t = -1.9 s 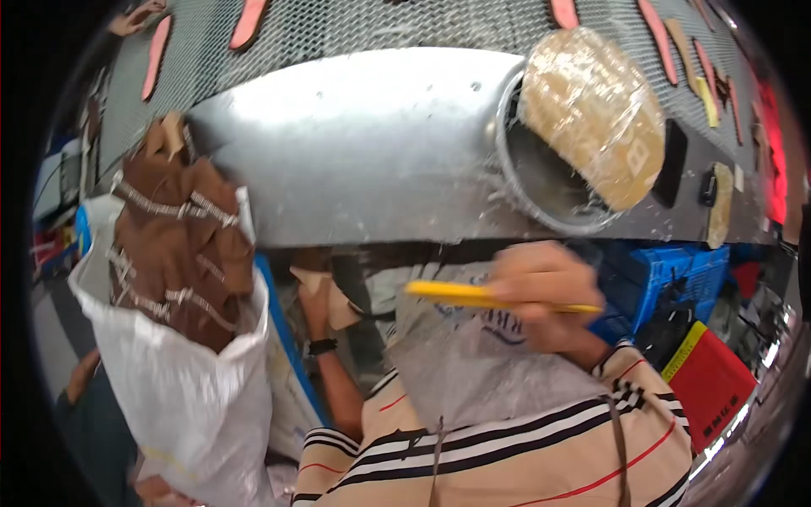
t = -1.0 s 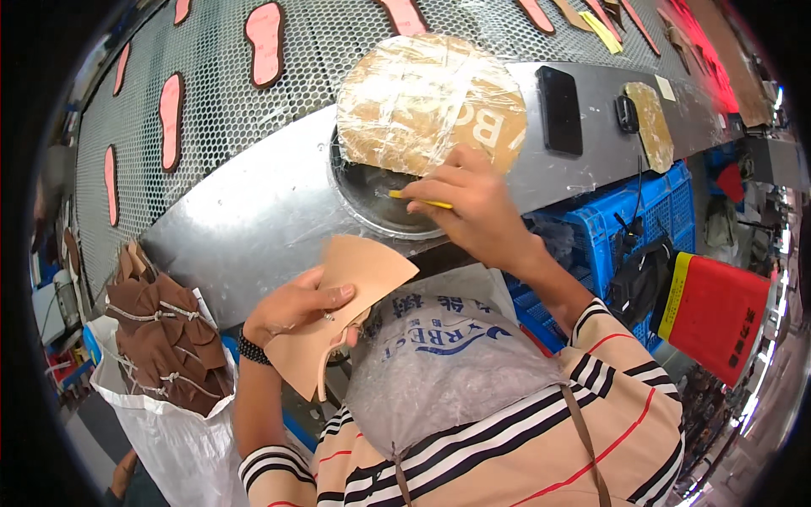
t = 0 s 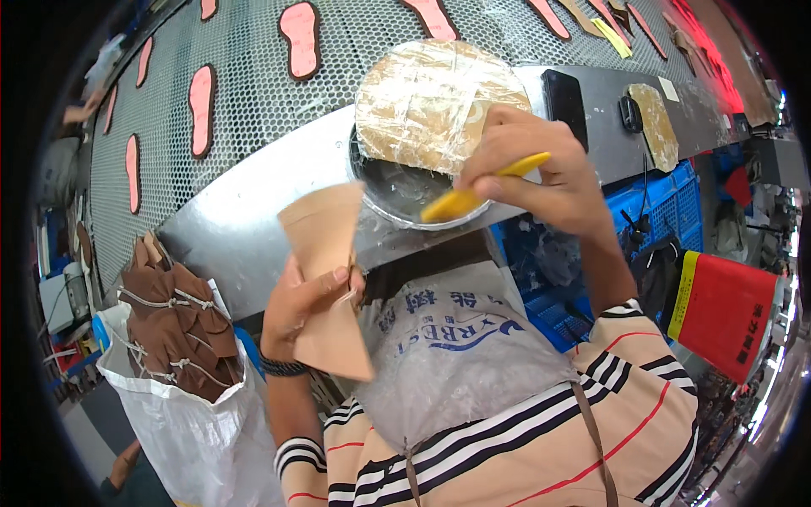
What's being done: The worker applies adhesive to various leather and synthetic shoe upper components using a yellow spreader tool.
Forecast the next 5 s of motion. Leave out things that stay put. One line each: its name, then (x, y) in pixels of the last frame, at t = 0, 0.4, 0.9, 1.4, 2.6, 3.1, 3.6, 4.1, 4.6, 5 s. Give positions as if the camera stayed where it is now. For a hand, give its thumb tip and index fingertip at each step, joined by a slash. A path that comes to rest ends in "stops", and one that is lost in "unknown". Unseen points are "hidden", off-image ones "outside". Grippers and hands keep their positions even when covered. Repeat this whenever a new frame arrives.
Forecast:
yellow glue spreader brush: (484, 188) (449, 182) (434, 183) (424, 186) (457, 223) (414, 198) (423, 203) (439, 185) (424, 193) (402, 196)
tan and brown bow shoe upper: (327, 279) (318, 264) (329, 310) (288, 321) (283, 282) (284, 227) (277, 224) (254, 254) (334, 289) (326, 295)
left hand: (346, 269)/(346, 244) (333, 244)/(301, 220) (322, 302)/(335, 262) (300, 310)/(282, 288) (300, 266)/(289, 243) (295, 213)/(274, 190) (281, 218)/(265, 197) (234, 241)/(262, 208) (337, 271)/(345, 250) (326, 280)/(338, 264)
right hand: (472, 204)/(468, 186) (438, 180)/(437, 172) (426, 179)/(427, 169) (416, 198)/(415, 187) (449, 220)/(442, 213) (410, 199)/(406, 190) (422, 197)/(419, 188) (434, 187)/(427, 176) (423, 190)/(422, 179) (402, 192)/(397, 181)

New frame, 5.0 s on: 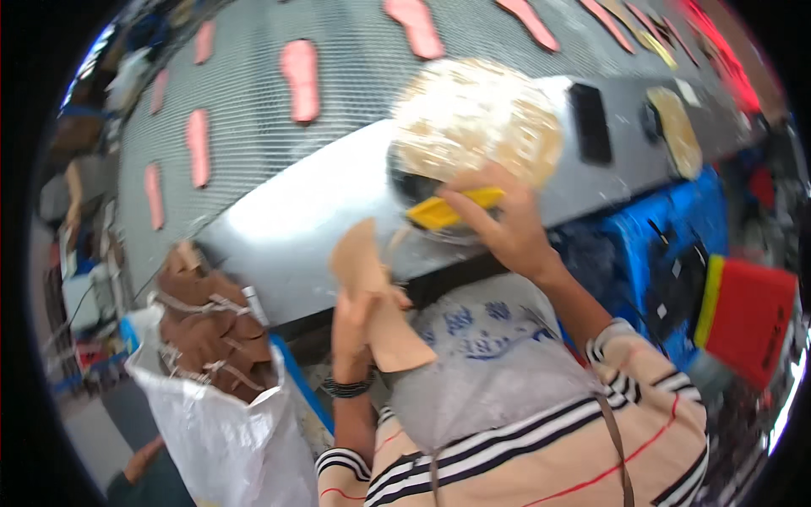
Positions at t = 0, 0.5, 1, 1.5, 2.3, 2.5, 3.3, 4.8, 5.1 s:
yellow glue spreader brush: (454, 205) (506, 197) (528, 171) (572, 162) (569, 216) (558, 225) (476, 196) (480, 257) (458, 193)
tan and brown bow shoe upper: (378, 299) (266, 180) (333, 33) outside outside outside hidden hidden hidden
tan and brown bow shoe upper: hidden hidden hidden hidden hidden (208, 322) (304, 275) (391, 316) (377, 290)
left hand: (374, 287)/(385, 273) (270, 178)/(289, 160) (318, 48)/(324, 46) (364, 2)/outside (198, 264)/(164, 264) (235, 301)/(214, 290) (295, 289)/(285, 266) (386, 275)/(402, 267) (388, 261)/(384, 247)
right hand: (454, 202)/(449, 191) (519, 187)/(512, 184) (539, 167)/(532, 162) (583, 158)/(577, 155) (593, 203)/(582, 194) (585, 208)/(573, 199) (473, 201)/(469, 183) (481, 276)/(473, 262) (456, 193)/(452, 183)

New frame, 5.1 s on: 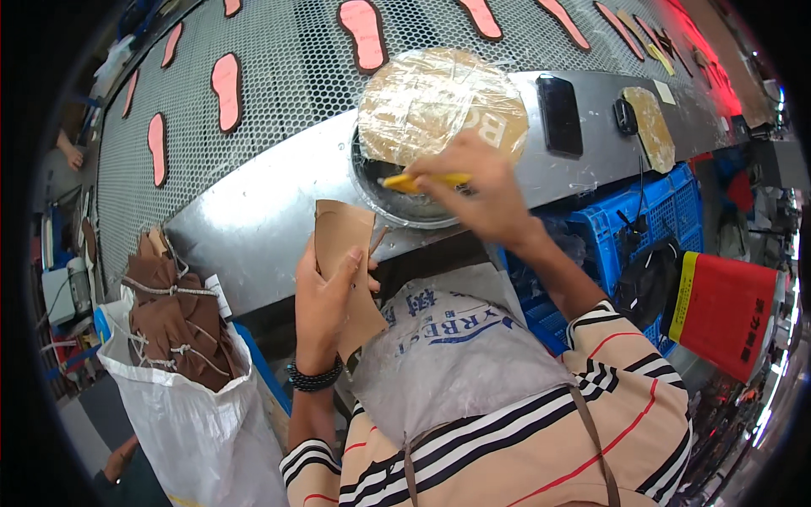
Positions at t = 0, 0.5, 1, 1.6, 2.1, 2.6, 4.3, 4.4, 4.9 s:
yellow glue spreader brush: (424, 181) (427, 205) (428, 194) (417, 198) (461, 224) (412, 187) (501, 204) (483, 207) (528, 217)
tan and brown bow shoe upper: (348, 276) (354, 268) (325, 338) (310, 267) (284, 246) (265, 233) outside stops
left hand: (359, 248)/(355, 236) (362, 233)/(356, 222) (319, 328)/(322, 308) (292, 261)/(298, 239) (253, 251)/(254, 221) (240, 244)/(235, 214) (169, 286)/(140, 287) (164, 285)/(128, 296) (204, 261)/(167, 236)
right hand: (423, 181)/(418, 172) (421, 203)/(419, 193) (423, 203)/(422, 190) (414, 206)/(409, 190) (454, 223)/(446, 211) (409, 181)/(407, 173) (533, 188)/(523, 183) (512, 189)/(500, 182) (558, 198)/(546, 190)

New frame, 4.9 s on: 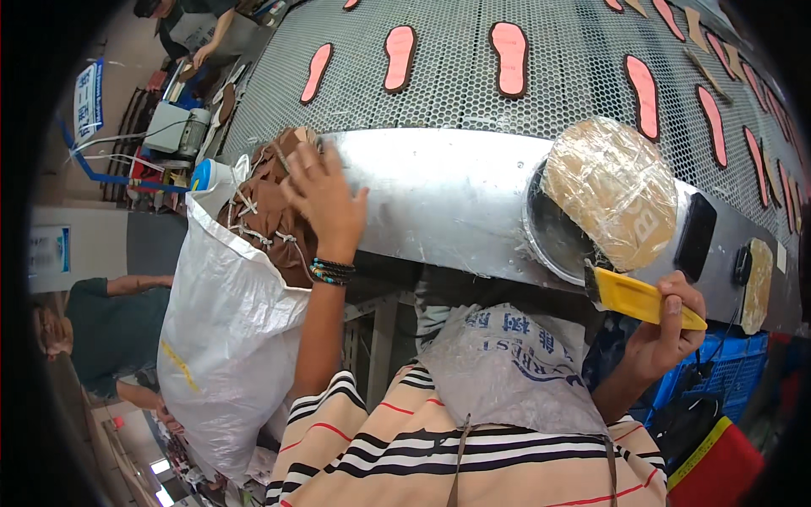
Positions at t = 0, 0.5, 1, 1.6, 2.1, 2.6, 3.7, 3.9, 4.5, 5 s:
yellow glue spreader brush: (644, 300) (652, 309) (411, 216) (485, 269) (501, 326) (564, 241) (576, 276) (603, 263) (564, 247) (559, 243)
tan and brown bow shoe upper: hidden (365, 152) (349, 169) (428, 247) (432, 271) (454, 289) (450, 298) (436, 269) (427, 261) (396, 327)
left hand: (349, 185)/(331, 145) (370, 194)/(372, 153) (354, 200)/(352, 181) (264, 201)/(264, 190) (450, 299)/(431, 234) (465, 273)/(473, 253) (482, 274)/(493, 257) (452, 237)/(458, 222) (423, 231)/(420, 215) (392, 333)/(404, 301)
right hand: (670, 297)/(665, 288) (679, 303)/(674, 295) (371, 192)/(383, 208) (461, 235)/(470, 257) (459, 323)/(466, 322) (559, 246)/(557, 231) (564, 288)/(558, 273) (589, 268)/(585, 253) (561, 237)/(561, 227) (550, 244)/(552, 232)

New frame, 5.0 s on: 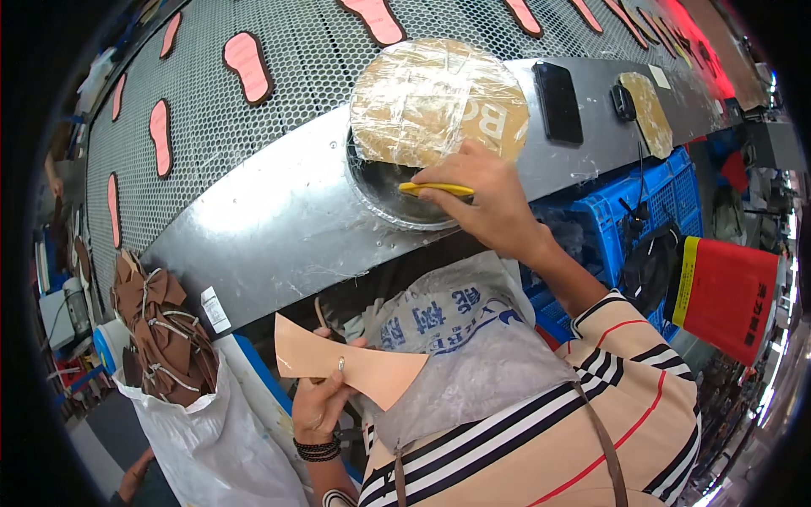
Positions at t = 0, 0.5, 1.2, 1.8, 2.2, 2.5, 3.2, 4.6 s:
yellow glue spreader brush: (436, 190) (456, 181) (433, 182) (425, 187) (436, 213) (411, 260) (416, 200) (637, 207)
tan and brown bow shoe upper: (342, 364) (286, 279) (299, 280) (278, 306) (285, 279) (277, 283) (262, 212) (640, 13)
left hand: (343, 372)/(333, 334) (290, 283)/(258, 258) (311, 281)/(277, 262) (295, 298)/(272, 274) (294, 257)/(299, 242) (276, 262)/(288, 238) (285, 211)/(265, 179) outside
right hand: (427, 197)/(423, 184) (443, 183)/(437, 165) (422, 184)/(417, 170) (420, 189)/(413, 172) (425, 214)/(420, 193) (401, 265)/(395, 246) (414, 201)/(405, 188) (634, 204)/(638, 195)

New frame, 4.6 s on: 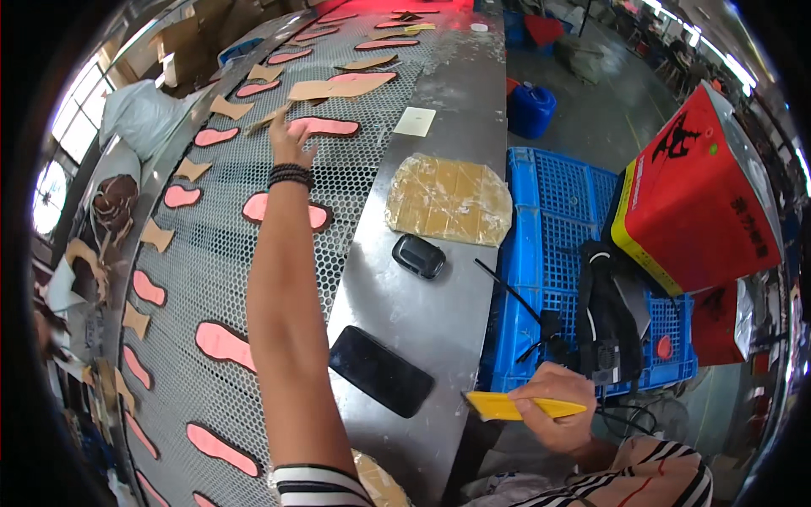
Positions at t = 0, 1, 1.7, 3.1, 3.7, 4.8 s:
yellow glue spreader brush: (522, 407) outside outside outside outside outside
left hand: (294, 117)/(298, 116) outside outside outside outside outside
right hand: (519, 401)/(514, 394) outside outside outside outside outside

